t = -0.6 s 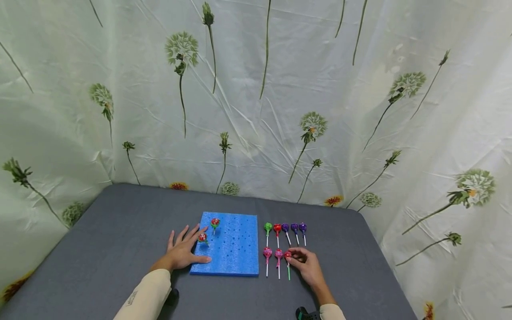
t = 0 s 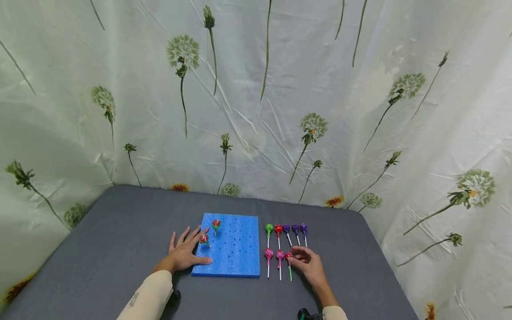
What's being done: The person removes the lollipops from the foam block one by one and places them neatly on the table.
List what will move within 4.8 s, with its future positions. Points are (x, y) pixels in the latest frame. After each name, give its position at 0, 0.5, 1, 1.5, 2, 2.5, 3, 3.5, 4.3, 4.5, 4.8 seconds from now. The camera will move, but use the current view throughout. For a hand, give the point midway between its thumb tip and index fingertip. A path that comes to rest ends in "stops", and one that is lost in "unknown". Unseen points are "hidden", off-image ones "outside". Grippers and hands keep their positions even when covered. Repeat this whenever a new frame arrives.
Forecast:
green and red wrapped lollipop: (217, 225) (217, 225) (217, 225) (217, 225) (217, 225) (217, 225) (216, 224) (218, 224) (225, 224) (228, 224) (235, 226)
right hand: (288, 255) (282, 246) (260, 240) (245, 234) (229, 227) (217, 227) (211, 225) (213, 226) (220, 225) (223, 225) (231, 227)

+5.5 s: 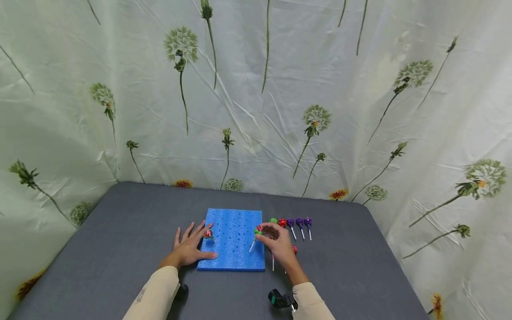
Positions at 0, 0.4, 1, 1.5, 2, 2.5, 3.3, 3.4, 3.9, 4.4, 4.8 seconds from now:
green and red wrapped lollipop: (258, 232) (266, 237) (281, 243) (294, 245) (303, 248) stops
right hand: (255, 233) (265, 237) (280, 243) (293, 243) (303, 246) (301, 249) (300, 250) (300, 250) (300, 248) (301, 249) (308, 245)

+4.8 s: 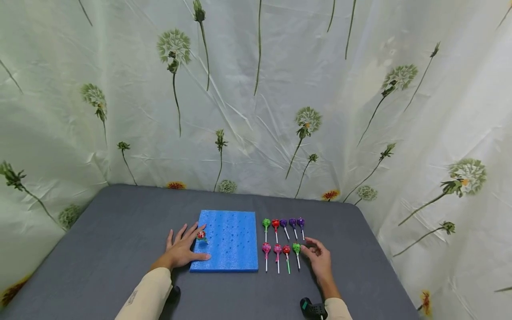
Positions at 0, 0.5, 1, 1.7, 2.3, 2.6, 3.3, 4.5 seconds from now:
green and red wrapped lollipop: (202, 236) (202, 236) (202, 236) (202, 236) (202, 236) (202, 236) (202, 238) (216, 230)
right hand: (301, 245) (301, 238) (273, 231) (234, 234) (210, 235) (200, 237) (198, 237) (209, 231)

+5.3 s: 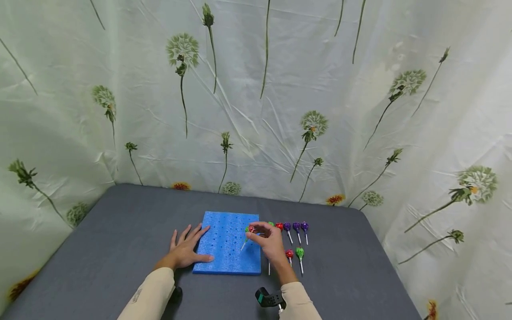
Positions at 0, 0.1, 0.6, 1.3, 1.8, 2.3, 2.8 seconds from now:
green and red wrapped lollipop: (250, 231) (256, 232) (278, 234) (295, 245) (307, 248) (308, 253) hidden
right hand: (246, 232) (252, 232) (274, 235) (295, 244) (307, 246) (308, 250) unknown

